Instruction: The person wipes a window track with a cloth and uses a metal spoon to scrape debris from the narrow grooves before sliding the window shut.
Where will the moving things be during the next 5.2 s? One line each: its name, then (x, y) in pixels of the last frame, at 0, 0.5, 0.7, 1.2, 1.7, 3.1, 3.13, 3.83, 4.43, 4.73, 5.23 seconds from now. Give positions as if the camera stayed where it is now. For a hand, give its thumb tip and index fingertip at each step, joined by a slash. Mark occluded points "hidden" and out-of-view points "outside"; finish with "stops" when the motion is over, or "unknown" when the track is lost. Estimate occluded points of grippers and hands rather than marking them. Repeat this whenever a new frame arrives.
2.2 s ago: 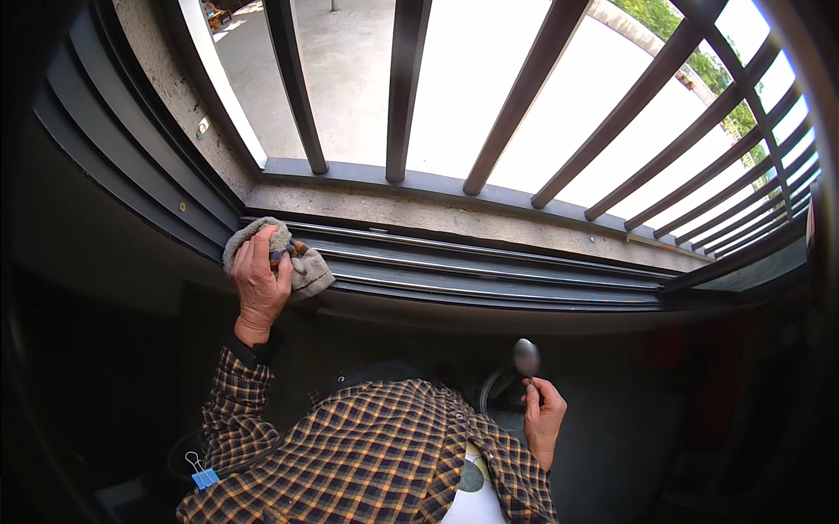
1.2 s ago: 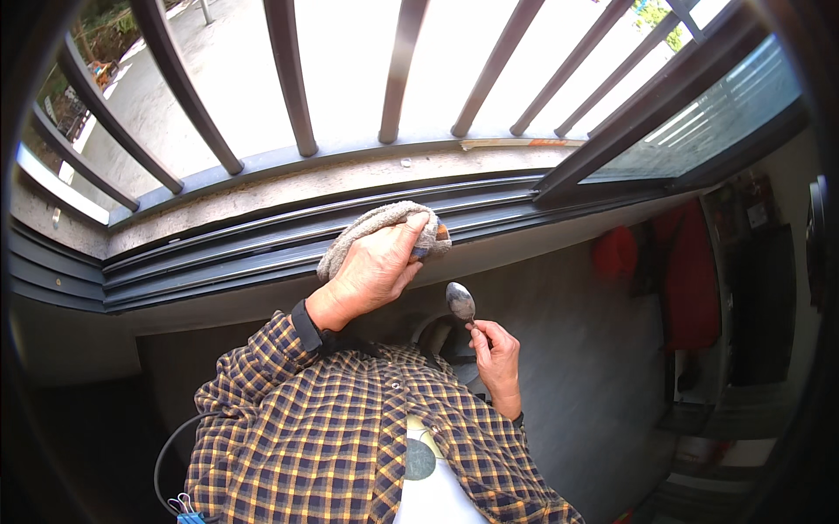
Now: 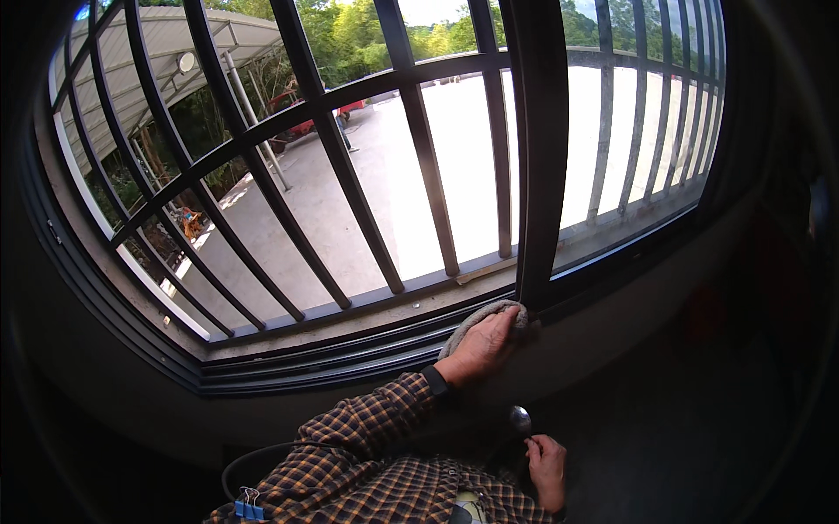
gray cloth with blue and orange stripes: (486, 313) (489, 316) (487, 316) (471, 328) (376, 348) (373, 333) (381, 332) (450, 379) (463, 380) (482, 360) (452, 386)
metal spoon: (527, 434) (552, 439) (578, 418) (572, 394) (601, 349) (492, 286) (492, 284) (470, 315) (461, 356) (561, 354) (530, 378)
left hand: (516, 340)/(518, 307) (517, 341)/(516, 312) (518, 339)/(516, 309) (499, 357)/(502, 327) (383, 364)/(368, 338) (372, 345)/(373, 321) (381, 343)/(382, 319) (451, 382)/(458, 347) (478, 349)/(487, 344) (489, 349)/(495, 330) (451, 368)/(474, 365)
right hand: (531, 441)/(530, 441) (555, 446)/(555, 447) (581, 426)/(580, 427) (577, 404)/(574, 404) (594, 353)/(596, 356) (499, 287)/(504, 290) (501, 286)/(506, 289) (471, 322)/(479, 313) (485, 375)/(489, 364) (543, 362)/(529, 373) (511, 370)/(500, 367)

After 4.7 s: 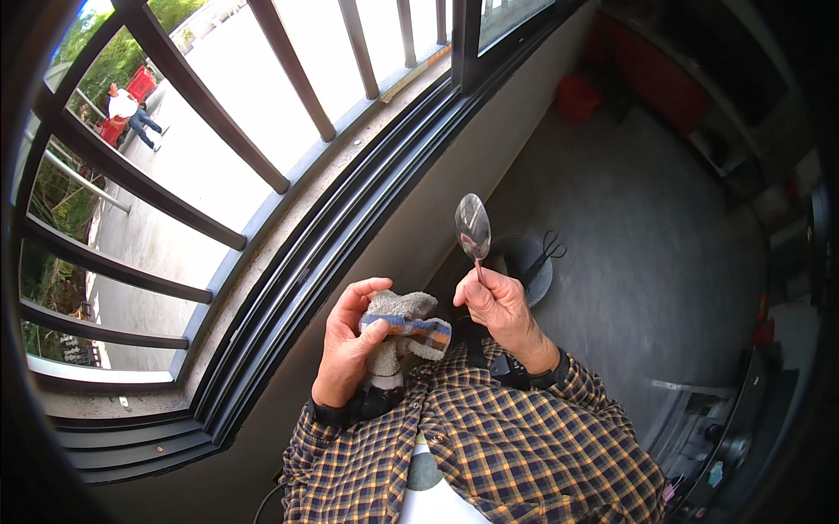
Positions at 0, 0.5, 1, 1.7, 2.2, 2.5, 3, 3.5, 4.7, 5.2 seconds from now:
gray cloth with blue and orange stripes: (396, 335) (393, 374) (419, 363) (431, 389) (369, 367) (374, 350) (361, 345) (377, 345) (483, 375) (394, 387)
metal spoon: (477, 259) (466, 299) (459, 303) (465, 349) (389, 368) (423, 304) (424, 305) (406, 296) (576, 309) (548, 302)
left hand: (390, 326)/(388, 287) (377, 359)/(396, 338) (408, 370)/(405, 332) (423, 385)/(428, 385) (333, 377)/(339, 372) (347, 341)/(359, 341) (339, 325)/(346, 310) (367, 358)/(365, 340) (429, 421)/(438, 402) (388, 409)/(375, 354)
right hand: (462, 286)/(458, 301) (438, 311)/(428, 307) (445, 336)/(444, 323) (450, 376)/(445, 352) (389, 379)/(393, 367) (407, 322)/(408, 315) (409, 322)/(407, 314) (393, 314)/(380, 310) (564, 310)/(560, 305) (532, 300)/(538, 298)

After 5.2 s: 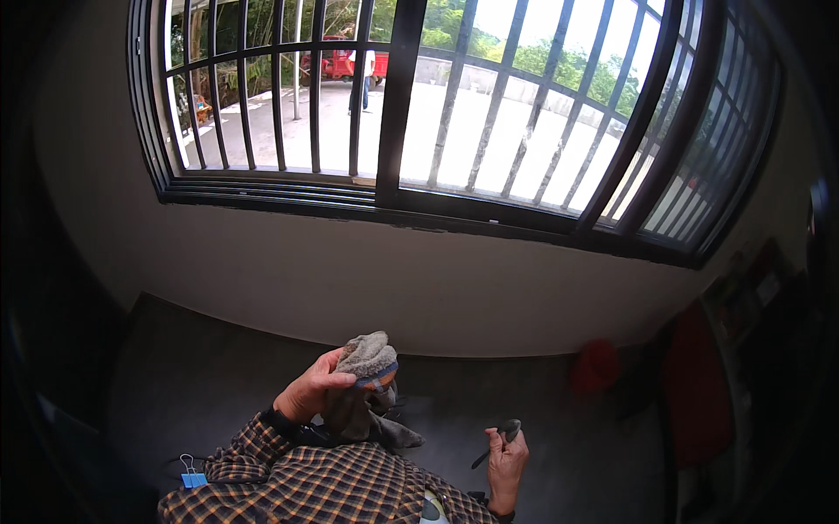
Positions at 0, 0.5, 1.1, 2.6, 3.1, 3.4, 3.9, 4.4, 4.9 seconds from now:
gray cloth with blue and orange stripes: (368, 380) (363, 361) (436, 365) (464, 357) (459, 353) (468, 369) (493, 376) (486, 365) (486, 374)
metal spoon: (501, 441) (494, 431) (486, 377) (504, 396) (487, 410) hidden hidden hidden hidden
left hand: (355, 382)/(376, 354) (350, 364)/(366, 324) (428, 358)/(445, 339) (451, 350)/(461, 333) (446, 340)/(458, 322) (452, 342)/(457, 328) (491, 395)/(500, 381) (498, 371)/(504, 373) (496, 381)/(504, 385)
right hand: (493, 430)/(495, 436) (504, 420)/(500, 425) (525, 405)/(497, 386) (508, 408)/(502, 395) (499, 418)/(495, 416) (513, 410)/(505, 410) (511, 399)/(512, 380) (521, 356)/(510, 338) (533, 364)/(515, 344)

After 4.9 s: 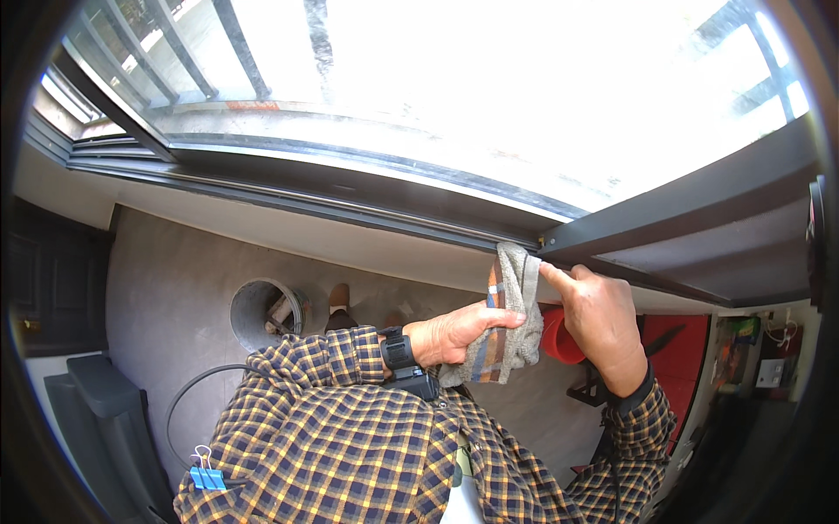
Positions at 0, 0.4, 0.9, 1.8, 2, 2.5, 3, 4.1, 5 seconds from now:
gray cloth with blue and orange stripes: (510, 307) (510, 322) (502, 321) (472, 306) (459, 304) (444, 280) (380, 187) (493, 334) (519, 316)
left hand: (524, 317)/(534, 317) (517, 336)/(530, 328) (515, 337)/(529, 335) (491, 318)/(507, 317) (480, 314)/(499, 319) (464, 290)/(482, 295) (394, 191)/(409, 193) (485, 372)/(491, 320) (534, 314)/(545, 313)
right hand: (572, 294)/(549, 266) (582, 303)/(558, 278) (560, 297)/(540, 276) (516, 316)/(496, 282) (498, 319)/(479, 279) (477, 295)/(461, 256) (402, 184)/(392, 164) (545, 385)/(526, 335) (580, 312)/(557, 283)

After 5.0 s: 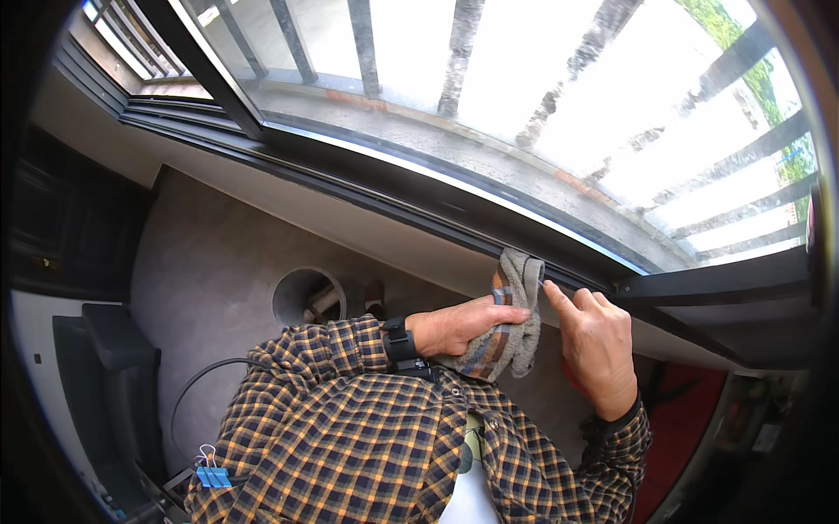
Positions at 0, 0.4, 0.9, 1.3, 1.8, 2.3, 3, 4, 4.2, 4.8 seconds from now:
gray cloth with blue and orange stripes: (514, 309) (483, 301) (446, 271) (398, 218) (375, 327) (406, 355) (328, 395) (299, 307) (301, 289) (436, 232)
left hand: (527, 312)/(536, 317) (490, 289)/(508, 291) (456, 255)/(476, 259) (405, 204)/(416, 204) (377, 311)/(381, 297) (418, 356)/(417, 343) (348, 400)/(342, 380) (349, 349)/(339, 313) (344, 337)/(329, 292) (343, 291)/(362, 277)
right hand: (569, 315)/(554, 282) (530, 308)/(516, 266) (485, 280)/(480, 240) (419, 213)/(414, 196) (402, 309)/(385, 294) (449, 353)/(432, 340) (354, 391)/(338, 362) (325, 322)/(325, 299) (335, 310)/(331, 285) (497, 226)/(478, 196)

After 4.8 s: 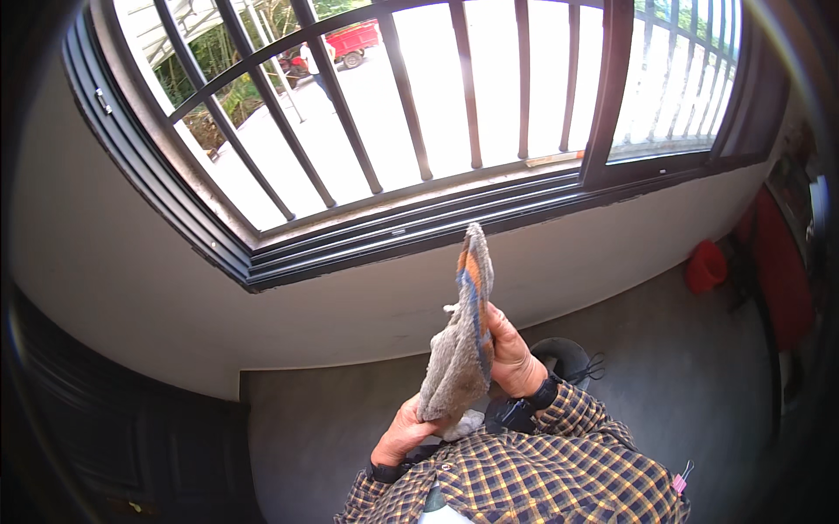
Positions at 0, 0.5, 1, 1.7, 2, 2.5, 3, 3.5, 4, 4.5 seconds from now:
gray cloth with blue and orange stripes: (461, 341) (506, 339) (444, 367) (543, 339) (595, 312) (607, 315) (603, 315) (609, 305) (611, 297) (601, 307)
left hand: (449, 421)/(453, 400) (458, 401)/(456, 364) (466, 414)/(474, 376) (534, 367)/(542, 358) (605, 320)/(619, 322) (614, 301)/(629, 305) (604, 307)/(620, 312) (608, 302)/(624, 309) (619, 298)/(635, 302) (617, 308)/(636, 307)
right hand: (487, 308)/(457, 301) (541, 326)/(525, 305) (465, 382)/(452, 355) (564, 311)/(565, 286) (595, 264)/(574, 243) (596, 260)/(576, 250) (595, 261)/(574, 252) (598, 251)/(575, 247) (598, 250)/(572, 238) (596, 261)/(570, 248)

